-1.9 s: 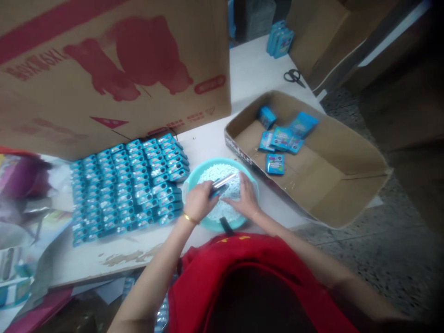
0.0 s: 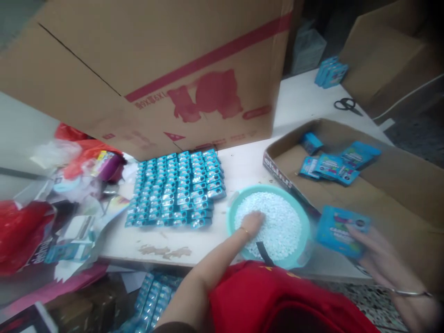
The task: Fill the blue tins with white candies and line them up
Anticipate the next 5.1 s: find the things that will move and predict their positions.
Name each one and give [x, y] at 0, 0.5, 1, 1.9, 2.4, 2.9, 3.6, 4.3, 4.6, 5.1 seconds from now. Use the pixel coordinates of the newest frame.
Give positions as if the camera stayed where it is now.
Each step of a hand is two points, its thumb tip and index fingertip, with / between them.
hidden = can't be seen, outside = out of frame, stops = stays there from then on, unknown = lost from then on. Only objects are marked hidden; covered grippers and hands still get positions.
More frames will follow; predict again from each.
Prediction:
metal scoop: [264, 218] [268, 225] [272, 230] [261, 219] [271, 218] [281, 222] [271, 222] [276, 220] [257, 222] [266, 223]
blue tin: [342, 231] [316, 244] [286, 229] [303, 219] [295, 213] [279, 220] [293, 209] [278, 216] [289, 210] [285, 209]
left hand: [259, 219]/[263, 218] [265, 228]/[266, 223] [259, 236]/[262, 232] [260, 227]/[262, 225] [261, 228]/[262, 222] [273, 226]/[273, 228] [267, 230]/[268, 224] [264, 224]/[265, 225] [252, 226]/[255, 226] [258, 230]/[260, 225]
right hand: [349, 225]/[341, 217] [312, 246]/[318, 234] [296, 239]/[289, 225] [300, 228]/[307, 216] [305, 222]/[299, 209] [294, 226]/[282, 215] [298, 217]/[297, 205] [294, 224]/[283, 213] [297, 217]/[294, 206] [296, 215]/[290, 204]

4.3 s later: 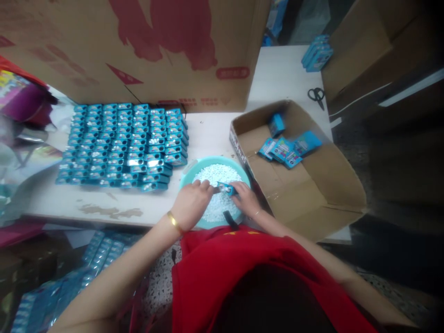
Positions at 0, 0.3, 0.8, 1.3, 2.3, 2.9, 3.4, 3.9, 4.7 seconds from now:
metal scoop: [216, 190] [207, 192] [212, 193] [218, 188] [213, 191] [227, 184] [171, 159] [177, 161] [218, 192]
blue tin: [227, 189] [237, 185] [235, 183] [228, 188] [228, 188] [221, 195] [171, 174] [174, 164] [174, 164]
blue tin: [282, 149] [282, 149] [282, 149] [282, 149] [282, 149] [282, 149] [277, 151] [268, 165] [247, 201]
left hand: [204, 193]/[206, 194] [200, 195]/[204, 195] [203, 198]/[206, 194] [205, 192]/[207, 193] [204, 196]/[207, 194] [216, 192]/[217, 185] [167, 168]/[164, 165] [173, 169]/[171, 163] [214, 194]/[214, 190]
right hand: [235, 195]/[228, 185] [238, 190]/[238, 180] [238, 188]/[236, 178] [235, 194]/[229, 184] [236, 194]/[229, 183] [227, 194]/[224, 183] [278, 157]/[268, 149] unknown

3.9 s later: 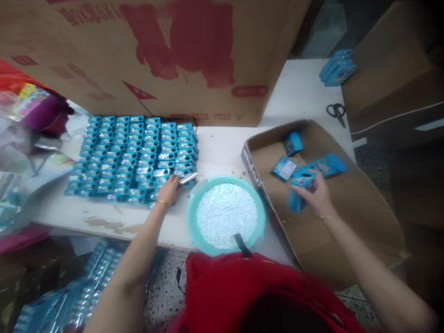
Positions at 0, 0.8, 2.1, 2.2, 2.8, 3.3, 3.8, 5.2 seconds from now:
metal scoop: [187, 179] [230, 216] [228, 218] [233, 220] [234, 224] [215, 211] [229, 221] [232, 218]
blue tin: [286, 190] [265, 235] [255, 211] [256, 210] [240, 219] [253, 212] [255, 210] [256, 208]
left hand: [184, 187]/[181, 180] [225, 219]/[226, 213] [228, 224]/[230, 220] [228, 224]/[229, 220] [223, 228]/[224, 226] [212, 214]/[213, 214] [222, 227]/[223, 220] [227, 223]/[227, 217]

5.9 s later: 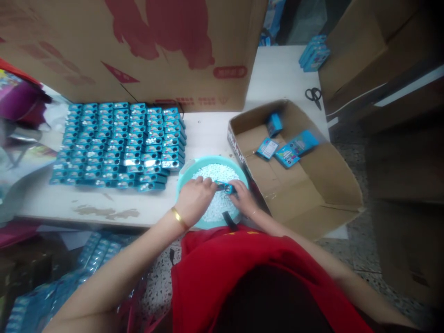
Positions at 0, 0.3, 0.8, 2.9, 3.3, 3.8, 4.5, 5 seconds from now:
metal scoop: [220, 187] [204, 195] [217, 195] [198, 169] [215, 198] [206, 192] [204, 185] [216, 197]
blue tin: [226, 188] [231, 184] [233, 180] hidden [168, 173] stops
blue tin: [267, 148] [267, 148] [267, 148] [266, 158] [250, 192] [230, 185] [225, 188] [233, 180]
left hand: [208, 189]/[209, 192] [199, 196]/[200, 197] [211, 199]/[212, 194] [198, 176]/[205, 172] [214, 204]/[219, 200] [196, 200]/[200, 191] [192, 192]/[195, 193] [212, 201]/[215, 197]
right hand: [232, 194]/[227, 184] [236, 189]/[235, 180] [235, 186]/[237, 176] [280, 155]/[268, 155] [248, 194]/[251, 187] [234, 193]/[233, 182] [233, 195]/[228, 184] [234, 188]/[237, 177]

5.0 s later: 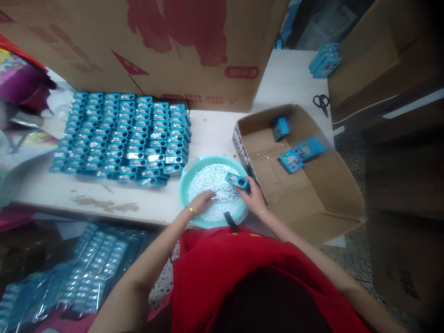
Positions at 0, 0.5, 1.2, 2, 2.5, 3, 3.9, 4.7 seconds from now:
metal scoop: [218, 196] [219, 190] [223, 191] [223, 184] [214, 185] [207, 186] [212, 195] [220, 188]
blue tin: [237, 181] [225, 190] [237, 184] [227, 186] [227, 182] [228, 179] [235, 183] [225, 188]
left hand: [214, 200]/[217, 197] [209, 194]/[210, 195] [218, 195]/[222, 192] [210, 191]/[213, 191] unknown
right hand: [238, 189]/[241, 178] [235, 196]/[228, 186] [236, 189]/[240, 181] [232, 196]/[225, 184] unknown

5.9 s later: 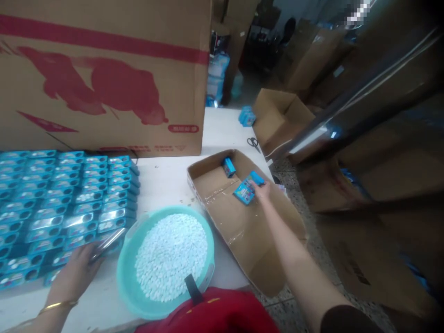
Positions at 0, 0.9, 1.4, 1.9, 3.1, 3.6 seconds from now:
metal scoop: [110, 242] [161, 247] [161, 277] [194, 258] [178, 267] [181, 245]
blue tin: [243, 193] [240, 203] [228, 243] [209, 313] [191, 258] [206, 237]
blue tin: [255, 179] [239, 169] stops
left hand: [103, 252]/[103, 244] [150, 260]/[152, 252] [155, 288]/[163, 282] [185, 270]/[187, 259] [160, 276]/[166, 277] [177, 257]/[184, 248]
right hand: [253, 181]/[261, 181] [234, 211]/[243, 195] [242, 227]/[226, 229] [228, 315]/[212, 290] [203, 263]/[193, 250] [205, 247]/[208, 233]

